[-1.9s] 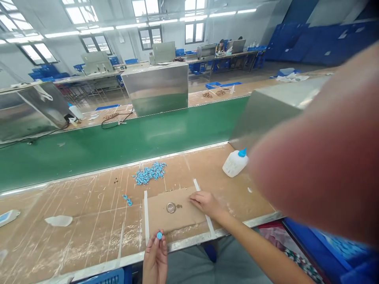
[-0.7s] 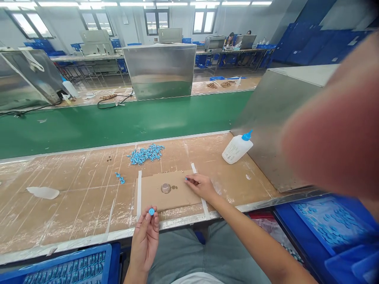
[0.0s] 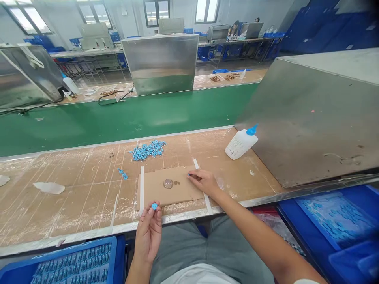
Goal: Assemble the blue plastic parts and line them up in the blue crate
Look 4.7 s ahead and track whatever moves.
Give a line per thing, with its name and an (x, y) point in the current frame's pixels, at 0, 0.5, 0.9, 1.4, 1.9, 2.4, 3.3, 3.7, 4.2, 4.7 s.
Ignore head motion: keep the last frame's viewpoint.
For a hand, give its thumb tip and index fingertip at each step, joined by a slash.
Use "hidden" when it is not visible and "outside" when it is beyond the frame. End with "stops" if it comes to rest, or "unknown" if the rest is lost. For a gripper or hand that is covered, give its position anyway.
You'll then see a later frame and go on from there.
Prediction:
round blue plastic base: (155, 206) (155, 202) (155, 198) (155, 200) (155, 199) (158, 200) (159, 204) (158, 205) (160, 207) (161, 215)
slender blue plastic part: (188, 175) (183, 174) (170, 177) (170, 179) (170, 180) (168, 193) (164, 201) (162, 202) (165, 203) (166, 208)
left hand: (154, 213)/(151, 204) (154, 204)/(153, 199) (154, 200)/(154, 196) (154, 201)/(154, 197) (154, 202)/(154, 197) (155, 203)/(158, 197) (158, 205)/(160, 199) (157, 208)/(159, 200) (158, 210)/(160, 203) (160, 219)/(158, 212)
right hand: (188, 177)/(188, 175) (182, 177)/(184, 170) (171, 179)/(170, 175) (172, 181)/(169, 178) (171, 181)/(170, 179) (170, 195)/(171, 188) (168, 202)/(165, 197) (166, 204)/(163, 199) (167, 206)/(167, 191) (168, 212)/(168, 200)

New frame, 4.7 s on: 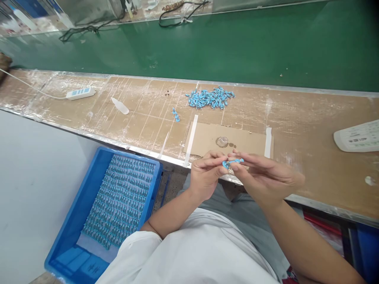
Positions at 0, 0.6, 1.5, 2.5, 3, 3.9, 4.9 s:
round blue plastic base: (225, 164) (233, 186) (225, 180) (219, 180) (218, 179) (220, 185) (176, 174)
slender blue plastic part: (235, 161) (237, 175) (228, 169) (220, 170) (220, 169) (222, 174) (182, 168)
left hand: (230, 168)/(223, 160) (238, 196)/(227, 185) (229, 185)/(222, 179) (220, 182)/(215, 178) (220, 182)/(213, 178) (223, 188)/(216, 182) (184, 184)/(174, 170)
right hand: (230, 166)/(241, 154) (233, 180)/(234, 163) (224, 170)/(227, 153) (217, 168)/(220, 154) (217, 171)/(219, 157) (218, 180)/(217, 170) (181, 170)/(184, 164)

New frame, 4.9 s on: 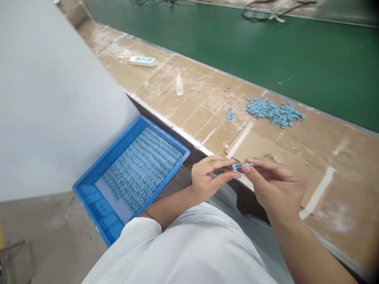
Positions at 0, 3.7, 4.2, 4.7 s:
round blue plastic base: (235, 167) (124, 202) (124, 202) hidden
slender blue plastic part: (245, 165) (125, 200) (125, 200) hidden
left hand: (240, 179)/(236, 163) (127, 200)/(124, 200) (125, 200)/(123, 201) (128, 192)/(127, 188)

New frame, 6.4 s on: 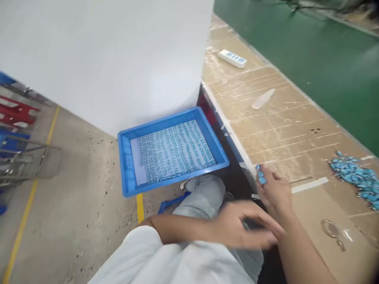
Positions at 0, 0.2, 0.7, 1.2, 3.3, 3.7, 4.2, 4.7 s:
small blue plastic assembly: (258, 168) (198, 190) (149, 185) (139, 170) (144, 169) hidden hidden hidden
small blue plastic assembly: (261, 174) (202, 196) (154, 190) (172, 194) (171, 199) (169, 189) (146, 173) (144, 173)
small blue plastic assembly: (262, 181) (205, 201) (158, 192) (174, 197) (174, 202) (170, 191) hidden hidden
right hand: (263, 163)/(260, 171) (202, 184)/(202, 186) (152, 180)/(159, 182) (170, 187)/(174, 188) (169, 192)/(174, 193) (168, 179)/(172, 180) (150, 166)/(154, 169) (146, 172)/(150, 169)

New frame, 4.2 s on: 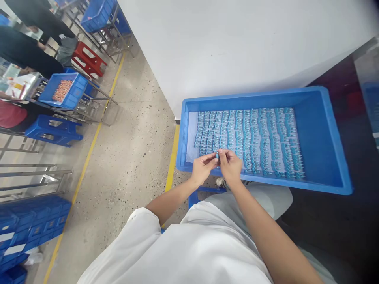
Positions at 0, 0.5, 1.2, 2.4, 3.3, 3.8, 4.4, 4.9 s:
small blue plastic assembly: (217, 156) (212, 155) (202, 153) (195, 153) (194, 152) (194, 150) hidden hidden
small blue plastic assembly: hidden hidden (234, 166) (254, 196) (251, 195) (248, 195) (244, 191) (228, 174)
left hand: (220, 159)/(218, 153) (215, 156)/(213, 151) (204, 149)/(203, 150) (195, 151)/(192, 149) (196, 149)/(193, 148) (193, 151)/(194, 146) (197, 152)/(197, 146) (225, 177)/(229, 172)
right hand: (221, 149)/(217, 153) (215, 155)/(212, 151) (237, 163)/(239, 162) (256, 201)/(260, 198) (253, 200)/(257, 198) (251, 200)/(255, 197) (247, 196)/(251, 193) (232, 178)/(235, 171)

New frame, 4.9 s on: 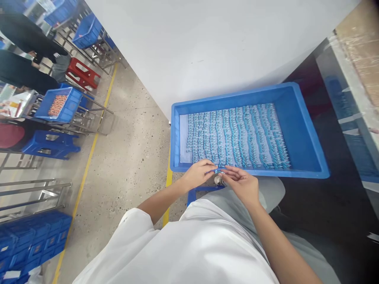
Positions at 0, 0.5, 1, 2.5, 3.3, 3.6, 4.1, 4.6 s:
small blue plastic assembly: (217, 170) (197, 158) (187, 154) stops
left hand: (215, 173)/(219, 168) (199, 160)/(200, 157) (189, 156)/(187, 154) (188, 153)/(187, 151) (188, 150)/(187, 149) (187, 150)/(187, 148) (188, 149)/(187, 148) (188, 152)/(186, 151)
right hand: (220, 173)/(225, 167) (212, 168)/(216, 160) (243, 192)/(246, 186) (236, 197)/(239, 191) stops

